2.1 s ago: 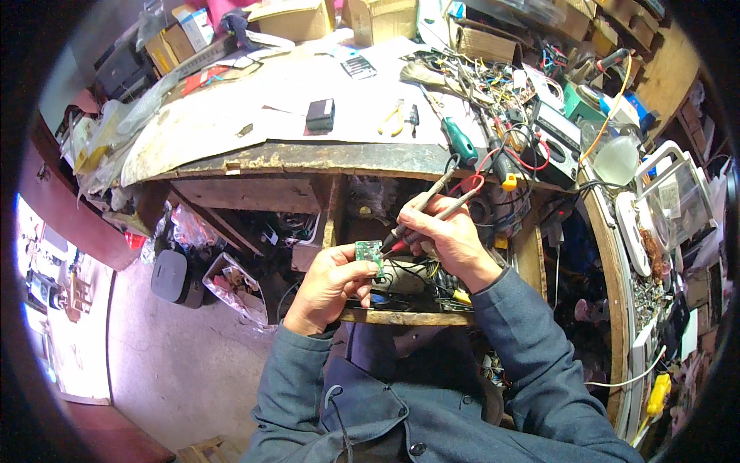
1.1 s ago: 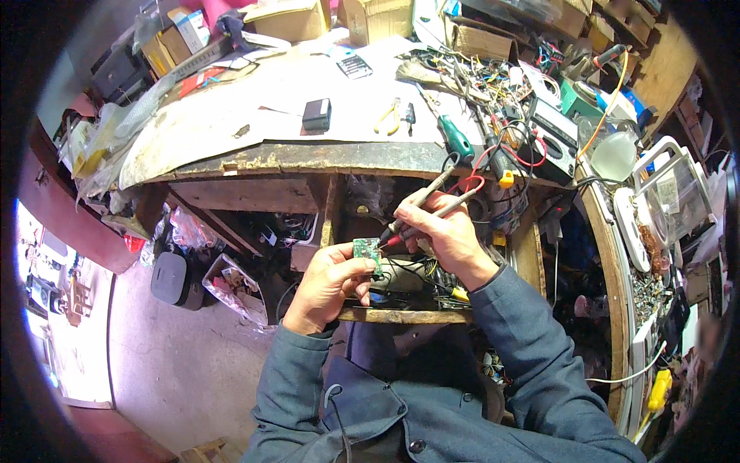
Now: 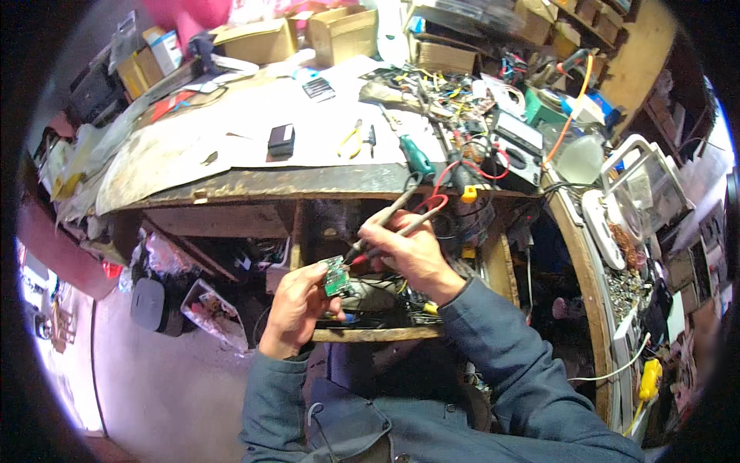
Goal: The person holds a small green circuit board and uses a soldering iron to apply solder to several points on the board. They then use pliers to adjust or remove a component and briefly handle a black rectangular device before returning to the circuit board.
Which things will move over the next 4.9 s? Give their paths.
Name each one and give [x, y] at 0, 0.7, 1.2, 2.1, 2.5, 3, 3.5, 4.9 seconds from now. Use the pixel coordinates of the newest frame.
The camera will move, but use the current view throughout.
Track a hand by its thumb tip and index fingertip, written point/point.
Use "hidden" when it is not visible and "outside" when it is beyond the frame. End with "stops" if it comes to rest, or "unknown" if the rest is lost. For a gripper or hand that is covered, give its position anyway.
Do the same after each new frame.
small green circuit board: [334, 275] [324, 259] [326, 255] [329, 258] [330, 261] [333, 262] [328, 261] [326, 258]
pair of red and black multimeter probes: [386, 228] [381, 238] [378, 242] [379, 245] [378, 246] [375, 246] [371, 251] [370, 252]
left hand: [319, 264]/[342, 268] [323, 273]/[331, 256] [325, 267]/[326, 247] [324, 265]/[327, 245] [339, 277]/[326, 244] [338, 276]/[334, 252] [339, 283]/[320, 243] [336, 279]/[316, 244]
right hand: [367, 228]/[365, 232] [355, 247]/[361, 253] [351, 262]/[352, 257] [356, 260]/[354, 260] [357, 261]/[356, 266] [356, 263]/[356, 270] [350, 271]/[354, 273] [349, 270]/[353, 273]

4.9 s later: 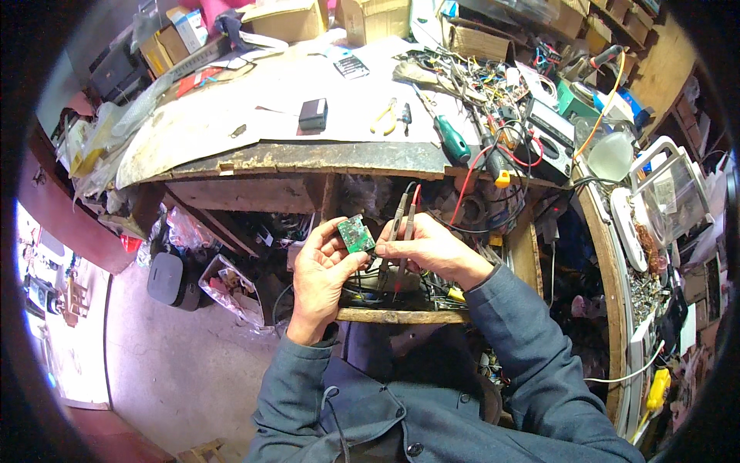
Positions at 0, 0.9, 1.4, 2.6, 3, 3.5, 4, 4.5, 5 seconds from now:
small green circuit board: [356, 235] [316, 226] [341, 229] [344, 230] [346, 232] [346, 231] [344, 230] [341, 228] [322, 223]
pair of red and black multimeter probes: [401, 231] [419, 221] [424, 231] [432, 208] [435, 202] [429, 207] [444, 209] [422, 231] hidden
left hand: [365, 257]/[347, 220] [331, 240]/[304, 213] [352, 250]/[330, 215] [354, 250]/[332, 214] [355, 250]/[335, 215] [357, 252]/[336, 216] [350, 245]/[336, 216] [327, 237]/[344, 230] [316, 234]/[320, 219]
right hand: [379, 248]/[383, 252] [398, 219]/[417, 236] [408, 232]/[427, 234] [408, 205]/[413, 207] [430, 187]/[425, 190] [424, 190]/[417, 194] [428, 184]/[427, 200] [415, 245]/[434, 232] [404, 235]/[408, 214]

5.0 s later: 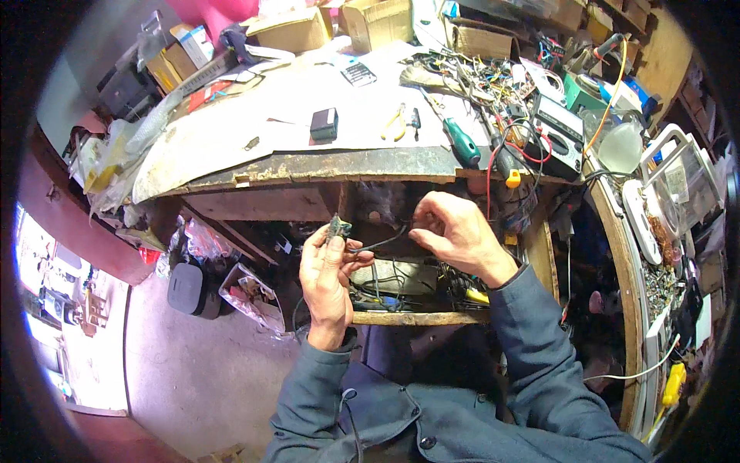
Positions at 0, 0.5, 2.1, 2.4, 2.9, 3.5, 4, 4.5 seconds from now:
small green circuit board: [339, 229] [299, 242] [332, 238] [372, 240] [386, 252] [383, 258] [374, 253] [368, 247]
left hand: [333, 240]/[336, 226] [304, 253]/[291, 239] [342, 251]/[319, 229] [383, 260]/[363, 229] [373, 251]/[373, 259] [399, 273]/[384, 245] [396, 259]/[376, 240] [389, 254]/[367, 232]
right hand: [419, 238]/[422, 217] [401, 302]/[358, 275] [401, 256]/[403, 238] [390, 254]/[396, 240] [396, 250]/[396, 244] [402, 252]/[406, 248] [404, 144]/[410, 142] [387, 122]/[401, 116]

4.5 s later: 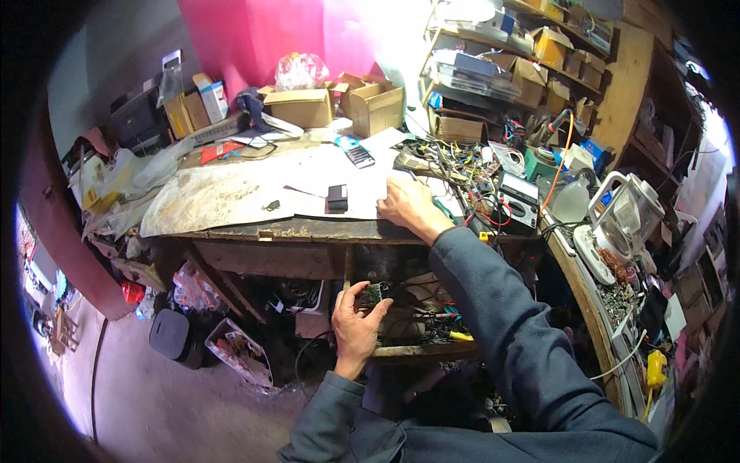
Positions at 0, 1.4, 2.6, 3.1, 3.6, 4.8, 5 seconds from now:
small green circuit board: [370, 296] [362, 301] [375, 314] [378, 319] [372, 314] [366, 310] [364, 303]
yellow-handled cutting pliers: hidden [399, 283] [401, 308] [403, 305] [400, 303] [412, 290] [414, 263]
left hand: [387, 301]/[369, 284] [346, 285]/[371, 297] [364, 295]/[369, 315] [366, 294]/[380, 316] [359, 289]/[374, 313] [353, 288]/[372, 305] [352, 291]/[367, 294]
right hand: [383, 198]/[393, 194] [408, 297]/[419, 288] [408, 312]/[416, 308] [403, 321]/[424, 313] [405, 310]/[413, 304] [413, 294]/[422, 291] [416, 273]/[426, 270]

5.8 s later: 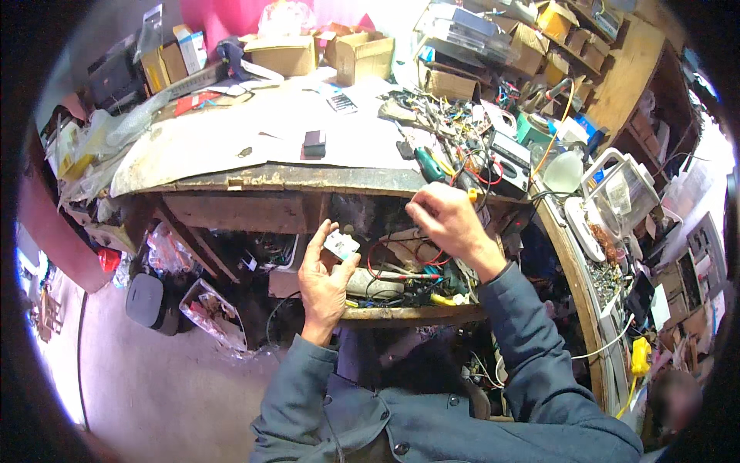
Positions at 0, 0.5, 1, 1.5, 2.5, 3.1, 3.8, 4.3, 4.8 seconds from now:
pair of red and black multimeter probes: [402, 274] [402, 274] [409, 268] [407, 249] [405, 236] [419, 226] [413, 223] stops
left hand: [358, 257]/[330, 221] [354, 256]/[332, 225] [360, 260]/[335, 226] [359, 259]/[338, 227] [328, 239]/[356, 245] [364, 261]/[347, 230] [360, 261]/[341, 231] [359, 260]/[343, 235] [343, 243]/[353, 242]
right hand: [414, 206]/[421, 205] [450, 253]/[458, 252] [416, 274]/[419, 269] [409, 264]/[418, 264] [390, 245]/[387, 245] [413, 218]/[409, 220] [415, 205]/[410, 206] stops

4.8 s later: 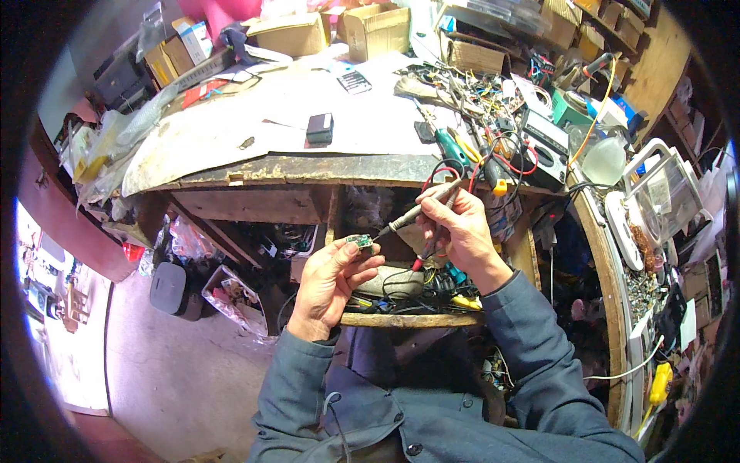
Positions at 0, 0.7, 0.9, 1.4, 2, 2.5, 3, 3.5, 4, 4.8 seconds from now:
left hand: [350, 243]/[363, 240] [359, 255]/[353, 224] [360, 257]/[351, 224] [361, 259]/[353, 222] [364, 263]/[345, 228] [367, 265]/[347, 226] [366, 263]/[344, 227] [370, 261]/[341, 222] [368, 262]/[342, 221] [372, 267]/[343, 237]
right hand: [427, 203]/[425, 200] [441, 199]/[433, 205] [436, 202]/[429, 207] [430, 205]/[425, 210] [427, 205]/[422, 210] [426, 203]/[423, 208] [423, 203]/[419, 211] [449, 193]/[440, 192] [437, 204]/[420, 204] [420, 216]/[411, 212]

